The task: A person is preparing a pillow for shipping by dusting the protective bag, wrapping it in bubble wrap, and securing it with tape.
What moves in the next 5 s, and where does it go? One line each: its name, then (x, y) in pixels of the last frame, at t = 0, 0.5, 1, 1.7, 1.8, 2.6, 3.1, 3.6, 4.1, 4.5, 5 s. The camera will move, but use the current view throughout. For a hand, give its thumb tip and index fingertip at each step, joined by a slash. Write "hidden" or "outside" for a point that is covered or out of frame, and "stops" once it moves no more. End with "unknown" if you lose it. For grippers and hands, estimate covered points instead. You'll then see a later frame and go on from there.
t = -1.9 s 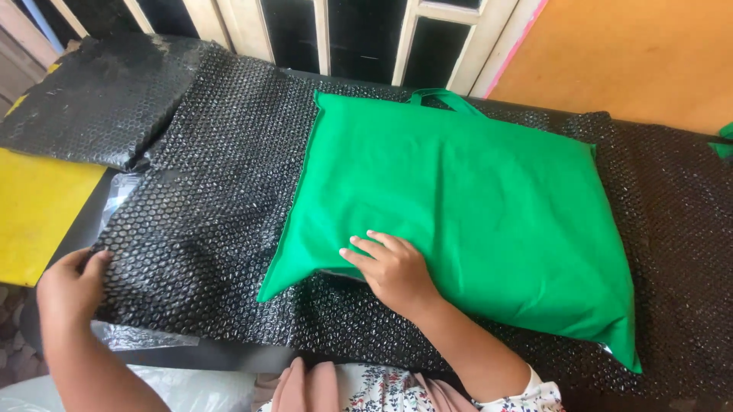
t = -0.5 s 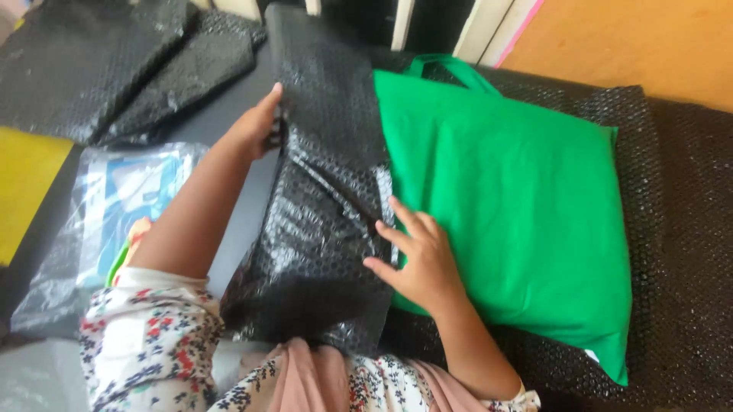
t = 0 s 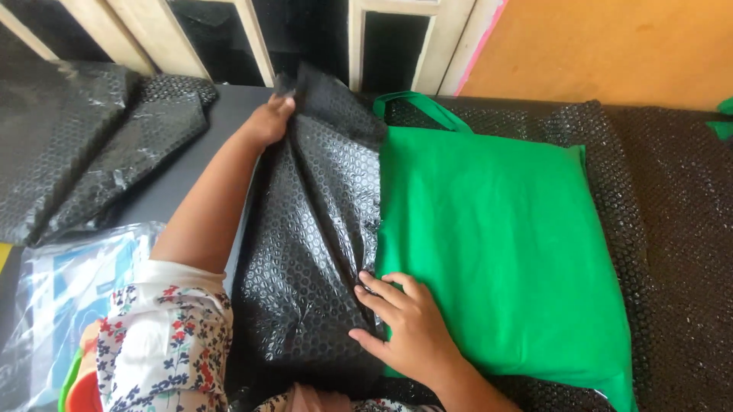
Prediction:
black bubble wrap sheet: (321, 240) (328, 253) (324, 260) (275, 283) (278, 281) (417, 388) (390, 304) (366, 277) (364, 271) (365, 270) (370, 273)
pillow in green bag: (481, 252) (481, 252) (469, 250) (431, 252) (432, 254) (426, 263) (426, 263) hidden hidden hidden hidden
left hand: (291, 101)/(291, 100) (307, 208)/(283, 140) (251, 299)/(225, 251) (230, 334)/(183, 276) (231, 334)/(183, 276) (284, 348)/(274, 283) (284, 327)/(297, 286) (321, 333)/(299, 300) (314, 331)/(310, 290) (315, 332)/(305, 289) (320, 324)/(309, 268)
right hand: (350, 332)/(355, 291) (361, 330)/(367, 291) (632, 331)/(640, 312) (582, 304)/(562, 295) (585, 303)/(564, 295) (722, 317)/outside outside outside outside/(552, 384) outside (512, 296)/(533, 243)

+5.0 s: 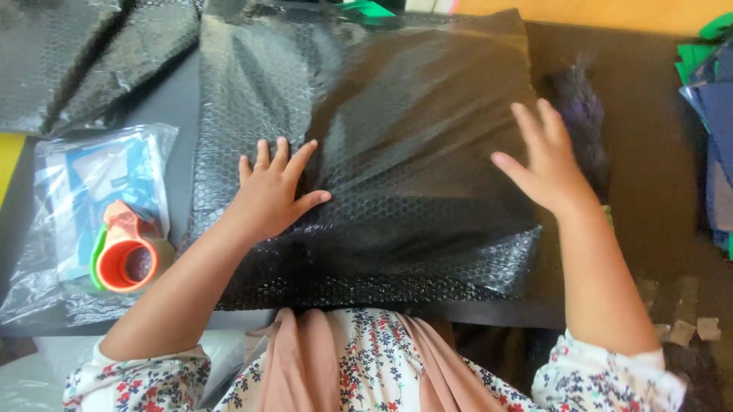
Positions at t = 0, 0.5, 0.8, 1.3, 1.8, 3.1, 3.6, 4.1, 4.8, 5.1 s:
black bubble wrap sheet: (369, 154) (375, 154) (369, 155) (370, 154) (371, 160) (376, 146) (397, 163) (383, 157) (362, 148) (372, 156)
piece of clear tape: (681, 333) (681, 333) (681, 333) (681, 333) (681, 333) (681, 333) (681, 333) (681, 327) (432, 175) (298, 118)
left hand: (325, 189)/(313, 143) (308, 179)/(306, 142) (300, 156)/(312, 149) (310, 130)/(289, 146) (308, 135)/(293, 142) (299, 182)/(307, 153) (298, 188)/(305, 159) unknown
right hand: (496, 159)/(516, 111) (406, 183)/(419, 119) (394, 189)/(407, 126) (370, 195)/(402, 125) (318, 213)/(328, 135) (320, 231)/(314, 202) (672, 362)/(682, 362) (689, 334)/(680, 342) (451, 174)/(452, 162) (298, 114)/(301, 103)

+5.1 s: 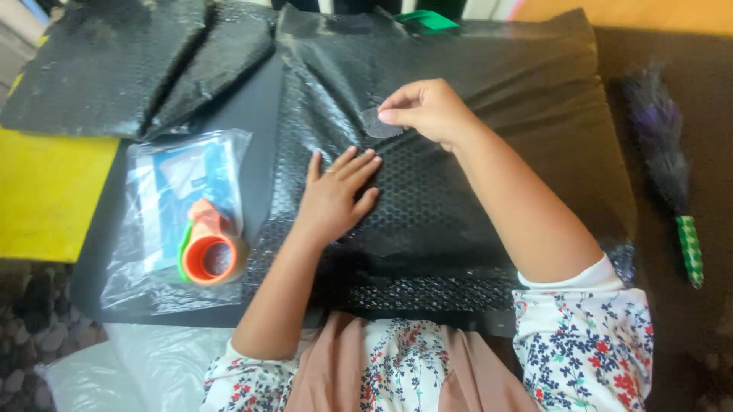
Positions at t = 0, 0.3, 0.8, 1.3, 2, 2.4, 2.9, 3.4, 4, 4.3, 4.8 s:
black bubble wrap sheet: (447, 160) (432, 151) (431, 154) (436, 154) (436, 151) (435, 157) (443, 158) (445, 156) (449, 156) (452, 154) (441, 150)
piece of clear tape: (381, 122) (372, 132) (372, 135) (368, 138) (383, 124) stops
left hand: (375, 192)/(380, 160) (375, 189)/(380, 159) (375, 190)/(378, 160) (376, 191)/(373, 169) (406, 268)/(406, 250) (405, 256)/(404, 243) (413, 287)/(404, 249) (441, 238)/(442, 235) (440, 231)/(446, 219) (457, 269)/(461, 260) (419, 258)/(421, 236)
right hand: (383, 119)/(384, 108) (369, 126)/(373, 115) (374, 140)/(374, 112) (361, 145)/(359, 133) (437, 274)/(431, 250) (456, 299)/(447, 281) (473, 250)/(463, 253) (467, 261)/(471, 247) (447, 257)/(450, 248) (456, 251)/(453, 229) outside

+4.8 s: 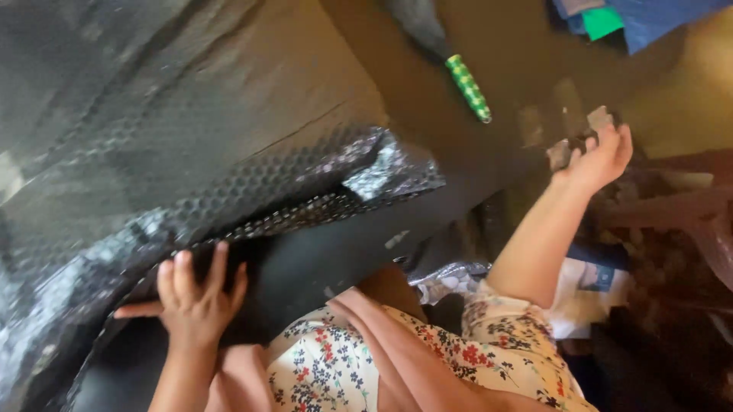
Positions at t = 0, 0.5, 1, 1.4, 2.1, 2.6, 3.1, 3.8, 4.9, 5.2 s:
black bubble wrap sheet: (172, 137) (182, 129) (170, 143) (162, 145) (157, 137) (135, 114) (150, 103) (130, 105) (149, 115) (156, 112)
piece of clear tape: (600, 118) (609, 106) (238, 277) (204, 244) (208, 214) (210, 192) stops
left hand: (244, 262)/(224, 244) (226, 267)/(205, 256) (232, 269)/(224, 254) (227, 271)/(222, 275) (120, 345)/(93, 350) (60, 392)/(0, 359) (101, 389)/(99, 380) (154, 339)/(123, 316) (45, 332)/(24, 327) (47, 331)/(26, 327)
right hand: (604, 127)/(612, 130) (613, 112)/(612, 101) (243, 274)/(248, 267) (197, 249)/(200, 244) (185, 243)/(173, 217) (182, 257)/(150, 223) (139, 318)/(113, 321) (128, 366)/(152, 365) (176, 280)/(198, 276) (246, 265)/(252, 260)

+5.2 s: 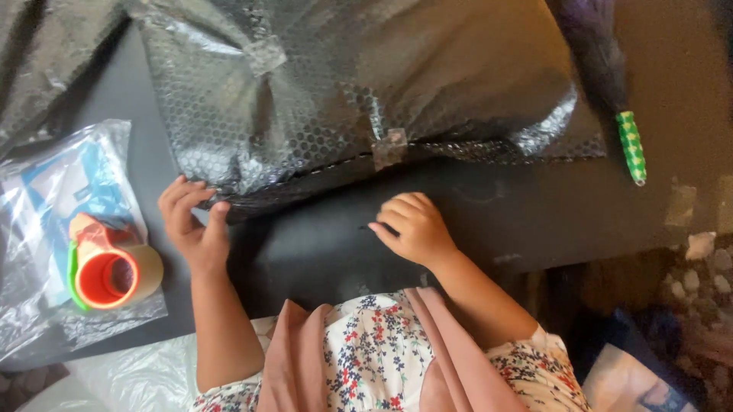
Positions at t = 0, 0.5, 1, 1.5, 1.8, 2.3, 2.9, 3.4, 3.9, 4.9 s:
black bubble wrap sheet: (366, 69) (344, 79) (324, 73) (359, 60) (356, 56) (348, 69) (357, 55) (354, 45) stops
piece of clear tape: (700, 246) (700, 246) (721, 233) (260, 237) (207, 201) (192, 204) (192, 197) hidden hidden hidden
left hand: (228, 204)/(211, 196) (213, 201)/(202, 200) (204, 199)/(196, 194) (214, 195)/(203, 193) (211, 200)/(202, 196) (212, 199)/(203, 193) (236, 221)/(190, 193) (238, 185)/(214, 143) (249, 375)/(239, 361) (261, 386)/(261, 383)
right hand: (377, 221)/(383, 219) (722, 269)/(708, 266) (714, 225)/(711, 220) (266, 230)/(269, 230) (224, 202)/(219, 197) (202, 209)/(199, 196) (203, 208)/(177, 176) (362, 193)/(360, 154) (451, 284)/(446, 257) unknown

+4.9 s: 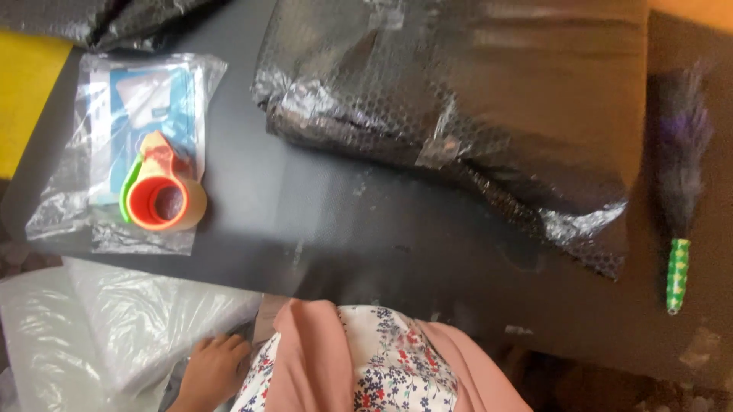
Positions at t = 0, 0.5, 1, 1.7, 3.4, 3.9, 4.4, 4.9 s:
black bubble wrap sheet: (458, 80) (458, 80) (458, 80) (458, 80) (458, 80) (458, 80) (392, 128) (405, 184)
piece of clear tape: hidden hidden hidden hidden outside outside (681, 269) outside
left hand: (246, 359)/(246, 356) (239, 363)/(241, 362) (242, 371)/(231, 372) (243, 379)/(241, 357) (330, 216)/(320, 210) (419, 254)/(433, 231) (449, 205)/(514, 202) (416, 348)/(431, 376)

